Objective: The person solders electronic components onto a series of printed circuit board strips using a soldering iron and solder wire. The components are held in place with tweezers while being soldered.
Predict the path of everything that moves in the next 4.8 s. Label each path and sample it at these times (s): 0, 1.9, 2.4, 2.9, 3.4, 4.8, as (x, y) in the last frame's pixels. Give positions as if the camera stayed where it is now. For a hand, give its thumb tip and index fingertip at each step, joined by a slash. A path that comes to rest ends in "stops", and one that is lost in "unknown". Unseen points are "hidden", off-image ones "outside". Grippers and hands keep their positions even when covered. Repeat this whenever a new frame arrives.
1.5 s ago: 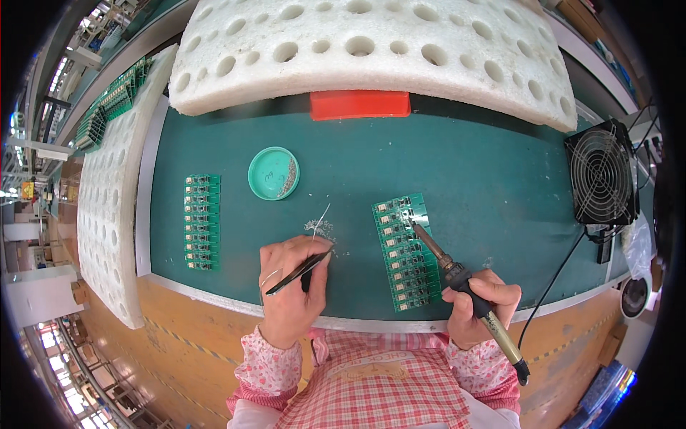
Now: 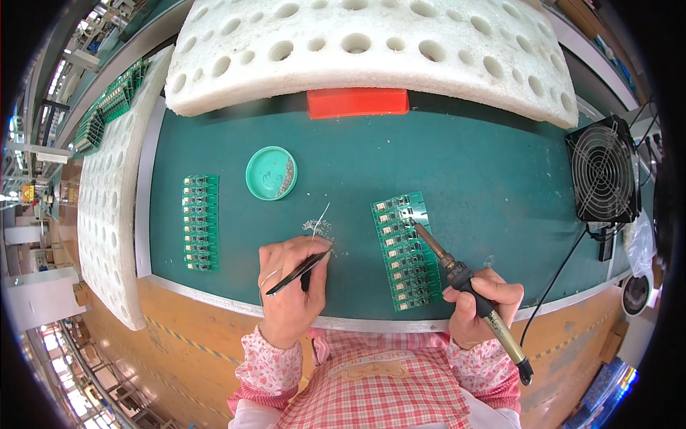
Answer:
soldering iron: (469, 287) (441, 290) (435, 293) (460, 284) (455, 285) (460, 286)
black tweezers: (299, 271) (350, 246) (355, 244) (352, 244) (351, 243) (346, 242)
solder wire: (316, 230) (370, 204) (378, 204) (375, 204) (373, 204) (367, 203)
left hand: (320, 255)/(323, 249) (365, 238)/(374, 222) (365, 239)/(377, 223) (364, 237)/(372, 226) stops
right hand: (444, 296)/(478, 281) (414, 285)/(433, 272) (410, 286)/(426, 276) (431, 279)/(458, 267) (426, 274)/(447, 263) (435, 283)/(458, 272)

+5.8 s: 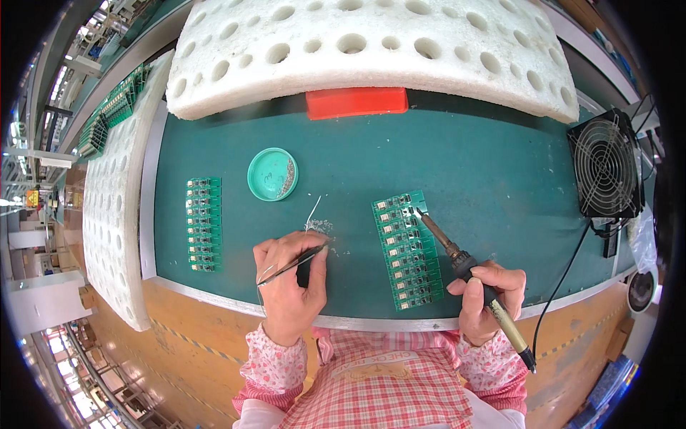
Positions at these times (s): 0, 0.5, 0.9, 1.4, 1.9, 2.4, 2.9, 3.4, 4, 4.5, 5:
soldering iron: (476, 279) (477, 279) (477, 280) (477, 281) (476, 281) (470, 285) (466, 291) (453, 292) (441, 298) (438, 303) (453, 302)
black tweezers: (293, 264) (293, 266) (293, 268) (293, 268) (294, 268) (342, 260) (348, 260) (351, 259) (354, 257) (351, 254) (351, 260)
solder wire: (308, 222) (308, 224) (308, 226) (309, 227) (310, 228) (367, 216) (371, 216) stops
right hand: (459, 280)/(480, 270) (460, 281)/(482, 270) (461, 281)/(482, 271) (461, 279)/(481, 271) (461, 280)/(479, 271) (450, 285)/(472, 275) (440, 290)/(463, 280) (427, 290)/(447, 276) (415, 294)/(436, 285) (412, 301)/(430, 289) (424, 298)/(446, 288)

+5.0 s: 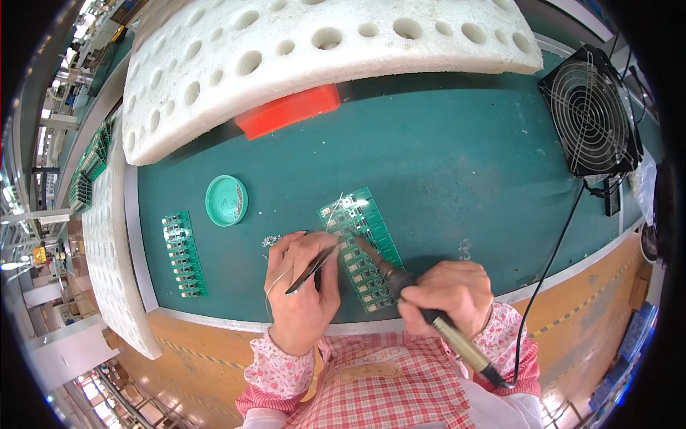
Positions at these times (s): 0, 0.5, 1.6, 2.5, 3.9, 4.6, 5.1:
soldering iron: (418, 301) (437, 270) (420, 291) (426, 293) (429, 291) stops
black tweezers: (311, 269) (313, 268) (317, 266) (315, 268) (263, 278) stops
solder wire: (328, 221) (339, 224) (343, 228) (334, 226) (264, 236) (267, 245) (267, 244)
left hand: (326, 252)/(330, 245) (325, 254)/(330, 241) (332, 251)/(334, 241) (330, 251)/(332, 241) (290, 262)/(283, 252) (285, 267)/(279, 261) (285, 267)/(279, 261)
right hand: (389, 299)/(404, 289) (408, 280)/(435, 257) (393, 288)/(408, 274) (397, 289)/(413, 276) (400, 288)/(419, 277) (411, 284)/(429, 274) (407, 287)/(428, 275)

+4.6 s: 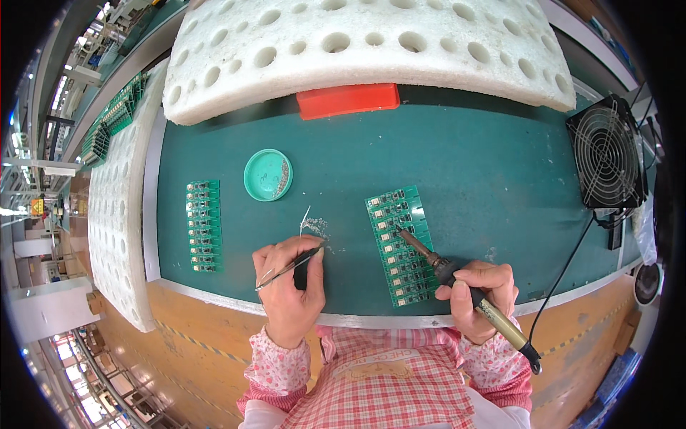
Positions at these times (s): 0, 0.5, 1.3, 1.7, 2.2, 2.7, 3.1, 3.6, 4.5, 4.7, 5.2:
soldering iron: (463, 285) (464, 287) (454, 299) (451, 298) (450, 299) (454, 301) (457, 300) (458, 299) (458, 301) (458, 301) (442, 304)
black tweezers: (290, 266) (293, 265) (345, 268) (347, 269) (350, 270) (333, 271) stops
solder wire: (301, 227) (302, 226) (365, 227) (369, 227) (373, 228) (353, 225) (352, 227) stops
left hand: (315, 253)/(313, 245) (315, 252)/(313, 244) (366, 255)/(372, 243) unknown
right hand: (444, 282)/(462, 273) (440, 284)/(461, 274) (426, 293)/(446, 282) (421, 293)/(441, 283) (423, 295)/(442, 284) (426, 295)/(447, 286) (428, 294)/(450, 284) (439, 290)/(454, 284) (430, 294)/(453, 286) (437, 293)/(455, 285) (415, 298)/(432, 290)

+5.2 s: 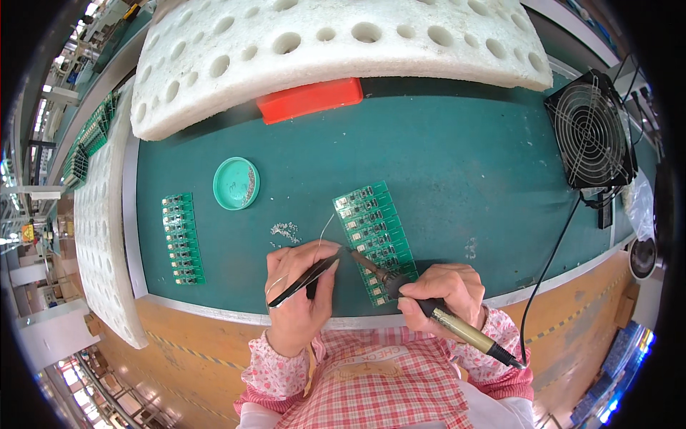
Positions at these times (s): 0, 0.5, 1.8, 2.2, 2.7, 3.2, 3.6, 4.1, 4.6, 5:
soldering iron: (421, 301) (421, 302) (439, 293) (434, 294) (432, 294) (426, 299) (428, 300) (433, 300) (443, 298) (443, 297)
black tweezers: (307, 278) (307, 280) (314, 271) (320, 273) (321, 274) (322, 274) (321, 274) (320, 279) (277, 283) (280, 283)
solder wire: (323, 233) (324, 235) (332, 228) (339, 227) (341, 228) (342, 228) (342, 228) (339, 230) (287, 241) (292, 243)
left hand: (328, 264)/(329, 252) (330, 264)/(331, 252) (338, 257)/(341, 246) (340, 257)/(344, 244) unknown
right hand: (394, 297)/(409, 289) (392, 302)/(413, 288) (419, 285)/(435, 277) (405, 291)/(424, 279) (402, 291)/(422, 278) (400, 295)/(417, 284) (404, 293)/(421, 287) (408, 293)/(427, 287) (417, 293)/(438, 287) (422, 292)/(442, 283)

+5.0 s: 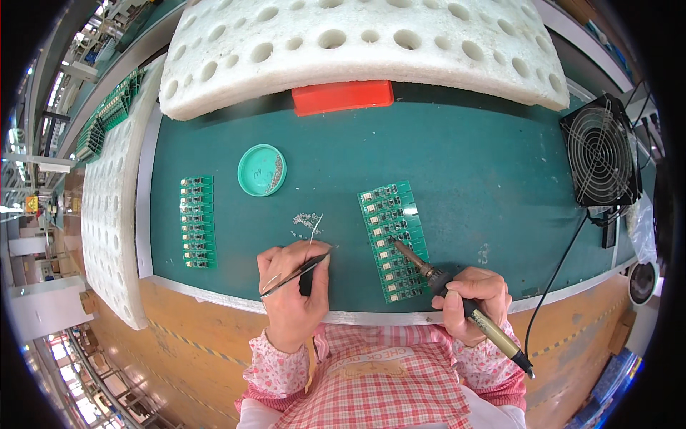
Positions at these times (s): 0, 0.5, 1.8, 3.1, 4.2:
soldering iron: (457, 297) hidden (444, 305) (438, 310) (453, 308)
black tweezers: (296, 273) (300, 275) (343, 278) (344, 279) (297, 281)
solder wire: (312, 235) (318, 232) (366, 236) (368, 235) (310, 239)
left hand: (320, 260)/(322, 250) (322, 258)/(324, 251) (363, 262)/(368, 251) (362, 262)/(370, 250) (326, 265)/(326, 256)

